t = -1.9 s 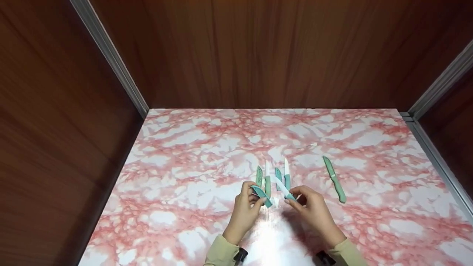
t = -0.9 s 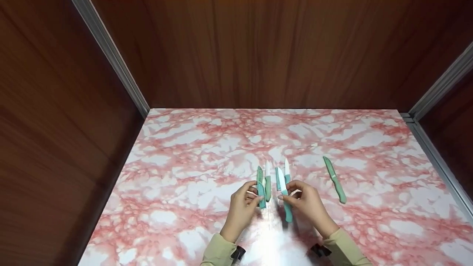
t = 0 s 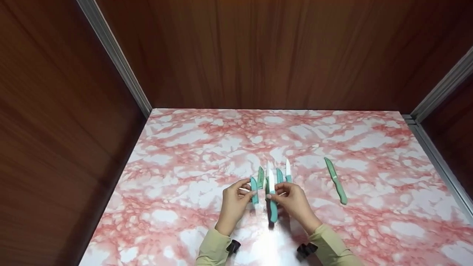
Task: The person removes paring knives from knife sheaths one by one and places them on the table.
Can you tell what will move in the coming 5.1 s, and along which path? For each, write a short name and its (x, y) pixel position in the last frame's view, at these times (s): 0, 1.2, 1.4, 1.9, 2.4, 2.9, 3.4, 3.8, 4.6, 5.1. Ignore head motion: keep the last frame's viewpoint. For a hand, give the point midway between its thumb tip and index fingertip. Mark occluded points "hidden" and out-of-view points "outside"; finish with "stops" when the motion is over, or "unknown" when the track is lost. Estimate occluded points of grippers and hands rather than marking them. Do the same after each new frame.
teal knife sheath: (254, 191) (244, 187) (242, 188) (242, 187) (241, 185) (241, 182) stops
teal-handled paring knife: (273, 195) (261, 191) (259, 191) (254, 189) (253, 187) (250, 186) stops
left hand: (258, 182) (247, 181) (246, 180) (246, 179) (245, 177) (245, 175) stops
right hand: (273, 190) (263, 182) (261, 182) (256, 180) (256, 179) (253, 178) stops

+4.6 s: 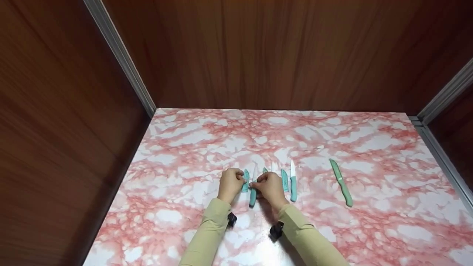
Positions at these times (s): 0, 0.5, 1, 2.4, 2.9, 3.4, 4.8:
left hand: (246, 174) (247, 174) (248, 174) (248, 171) (247, 171) (248, 173) (275, 169)
right hand: (257, 181) (257, 181) (257, 181) (258, 176) (261, 175) (263, 176) (283, 178)

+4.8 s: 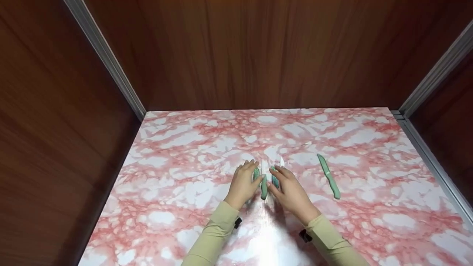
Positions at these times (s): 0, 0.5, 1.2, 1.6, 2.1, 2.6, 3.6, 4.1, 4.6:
left hand: (265, 166) (273, 168) (288, 169) (298, 171) (309, 172) (318, 169) (330, 171) stops
right hand: (272, 174) (282, 177) (296, 181) (303, 181) (314, 182) (322, 183) (329, 185) stops

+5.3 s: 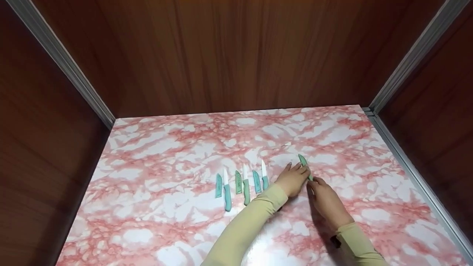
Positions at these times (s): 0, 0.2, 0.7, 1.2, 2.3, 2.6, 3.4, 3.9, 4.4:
green-handled paring knife: (311, 179) (312, 179) (313, 178) (314, 180) (315, 178) (313, 177) (304, 177) (299, 179) (292, 183)
green knife sheath: (304, 163) (304, 162) (304, 164) (304, 165) (299, 163) (294, 161) (284, 165) (278, 169) (274, 180)
left hand: (311, 173) (313, 173) (313, 173) (313, 176) (311, 174) (307, 175) (299, 179) (294, 180) (288, 184)
right hand: (312, 183) (313, 181) (316, 178) (317, 181) (321, 178) (319, 177) (312, 177) (307, 178) (300, 182)

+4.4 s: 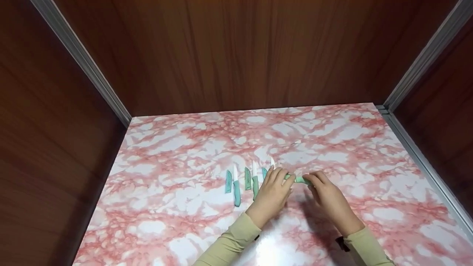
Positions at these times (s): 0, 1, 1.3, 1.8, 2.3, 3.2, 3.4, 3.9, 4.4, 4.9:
green-handled paring knife: (300, 180) (294, 185) (293, 186) (292, 187) (290, 188) stops
green knife sheath: (282, 176) (278, 185) (278, 186) (278, 187) (278, 188) stops
left hand: (297, 180) (289, 183) (289, 184) (289, 186) stops
right hand: (309, 178) (301, 184) (299, 184) (295, 185) stops

